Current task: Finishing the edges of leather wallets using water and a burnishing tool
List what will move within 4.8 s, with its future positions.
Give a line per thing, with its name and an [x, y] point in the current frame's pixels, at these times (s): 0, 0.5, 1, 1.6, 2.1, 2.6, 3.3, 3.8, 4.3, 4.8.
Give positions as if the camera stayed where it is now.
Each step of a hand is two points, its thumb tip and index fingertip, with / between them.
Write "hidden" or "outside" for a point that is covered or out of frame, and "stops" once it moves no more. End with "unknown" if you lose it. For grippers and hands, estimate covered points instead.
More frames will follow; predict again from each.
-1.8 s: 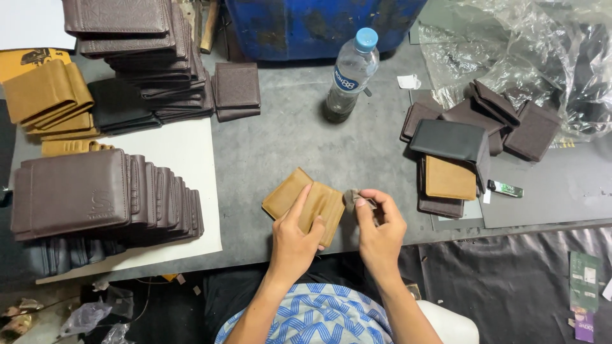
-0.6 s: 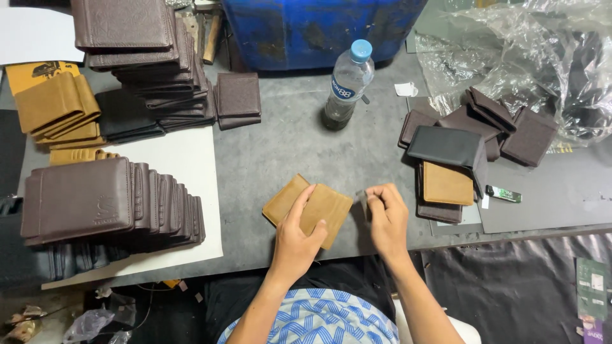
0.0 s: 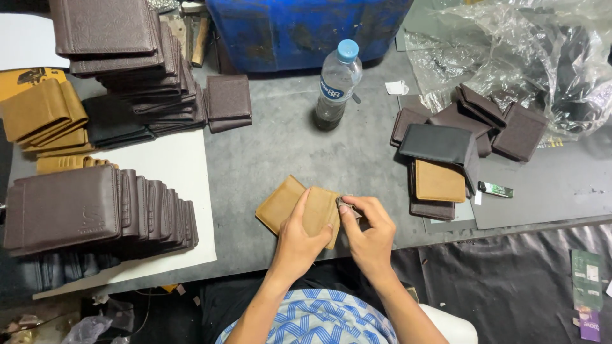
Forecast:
tan leather bifold wallet: [279, 203] [279, 203] [279, 203] [279, 203] [279, 203] [296, 206] [286, 203] [285, 202] [282, 201] [279, 201]
tan leather card holder insert: [322, 214] [321, 215] [323, 214] [327, 217] [349, 208] [358, 200] stops
small grey burnishing cloth: [344, 204] [342, 207] [345, 197] [350, 197] [385, 215] [373, 235] [309, 185] [311, 204] [314, 205] [308, 190]
left hand: [332, 229]/[309, 189] [320, 225]/[306, 189] [320, 227]/[306, 189] [325, 232]/[310, 194] [349, 221]/[335, 181] [307, 229]/[281, 192] [297, 239]/[272, 193] [289, 237]/[282, 188] stops
right hand: [342, 208]/[342, 199] [340, 209]/[339, 203] [350, 194]/[348, 190] [354, 197]/[352, 193] [389, 209]/[389, 205] [382, 228]/[380, 223] [312, 184]/[314, 184] [311, 205]/[309, 202] [313, 207]/[313, 207] [305, 195]/[308, 195]

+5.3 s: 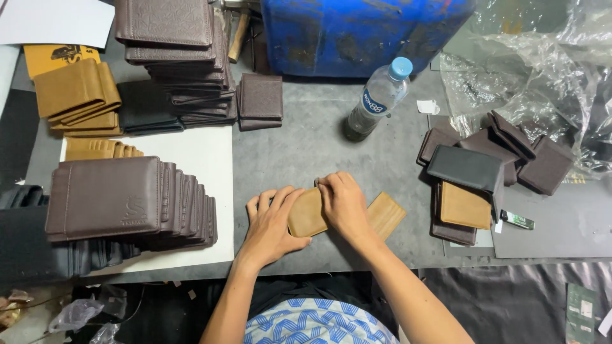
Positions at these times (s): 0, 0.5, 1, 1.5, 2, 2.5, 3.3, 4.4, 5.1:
tan leather bifold wallet: [307, 213] [310, 207] [330, 222] [329, 227] [314, 217] [321, 235] [315, 213] [332, 207] [332, 207]
small grey burnishing cloth: [318, 183] [347, 258] [332, 250] [345, 227] [370, 244] [392, 230] [364, 247] [367, 234] [387, 197]
left hand: [308, 243]/[303, 193] [311, 238]/[297, 190] [305, 233]/[341, 223] [311, 228]/[349, 226] [296, 222]/[333, 211] [322, 248]/[346, 252] [257, 216]/[301, 227] [284, 200]/[267, 179] [362, 139]/[340, 102]
right hand: [320, 187]/[322, 187] [352, 250]/[348, 248] [336, 253]/[333, 244] [349, 229]/[342, 217] [377, 238]/[368, 238] [377, 222]/[378, 203] [361, 213]/[366, 231] [364, 232]/[365, 224] [393, 194]/[394, 180]

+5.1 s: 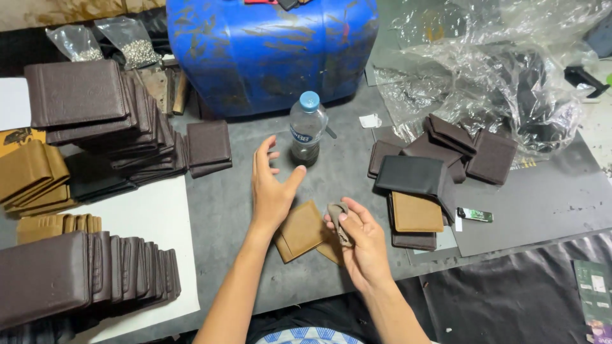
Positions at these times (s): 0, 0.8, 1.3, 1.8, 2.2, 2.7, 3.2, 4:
tan leather bifold wallet: [301, 231] [301, 231] [301, 231] [301, 231] [301, 231] [301, 231] [301, 231] [279, 240]
small grey burnishing cloth: [338, 220] [344, 213] [342, 232] [347, 242] [348, 240] [354, 235] [353, 246] [309, 250]
plastic water bottle with blue cap: [307, 130] [289, 187] [287, 201] [298, 204] [296, 202] [296, 166] [307, 135] [306, 137]
left hand: [300, 170]/[274, 139] [292, 200]/[300, 169] [294, 206]/[309, 189] [291, 201]/[321, 197] [286, 203]/[318, 193] [304, 179]/[291, 143] [314, 167]/[285, 133] [253, 251]/[240, 216]
right hand: [341, 216]/[344, 201] [346, 207]/[348, 197] [343, 222]/[342, 211] [348, 230]/[344, 221] [348, 228]/[344, 220] [357, 227]/[357, 213] [355, 237]/[356, 223] [313, 252]/[312, 238]

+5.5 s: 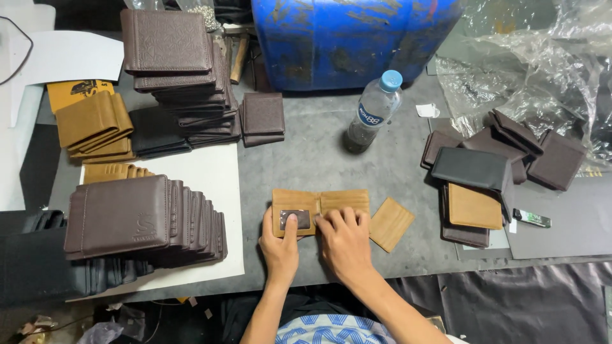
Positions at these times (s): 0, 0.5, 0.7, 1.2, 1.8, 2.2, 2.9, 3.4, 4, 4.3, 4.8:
small grey burnishing cloth: [319, 220] [318, 201] hidden hidden hidden [358, 218] [344, 226] [357, 216] hidden hidden hidden
left hand: [291, 217]/[280, 204] [290, 218]/[279, 205] [291, 218]/[279, 206] [296, 226]/[287, 213] [274, 221]/[273, 216] [301, 233]/[270, 201] [326, 241]/[289, 205] [325, 241]/[288, 204] [324, 243]/[292, 203] stops
right hand: [327, 226]/[318, 217] [323, 204]/[320, 197] [326, 229]/[317, 219] [328, 214]/[324, 202] [345, 244]/[338, 235] [360, 218]/[356, 208] [357, 227]/[353, 216] [332, 235]/[339, 217] [359, 213]/[356, 199] [356, 209]/[354, 196] [330, 214]/[326, 202]

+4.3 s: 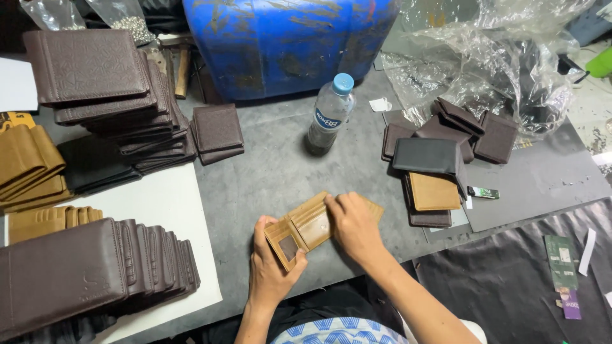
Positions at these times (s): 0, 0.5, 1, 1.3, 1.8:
right hand: [328, 212]/[324, 198] [303, 221]/[297, 209] [315, 212]/[307, 201] [312, 230]/[301, 221] [329, 223]/[318, 216]

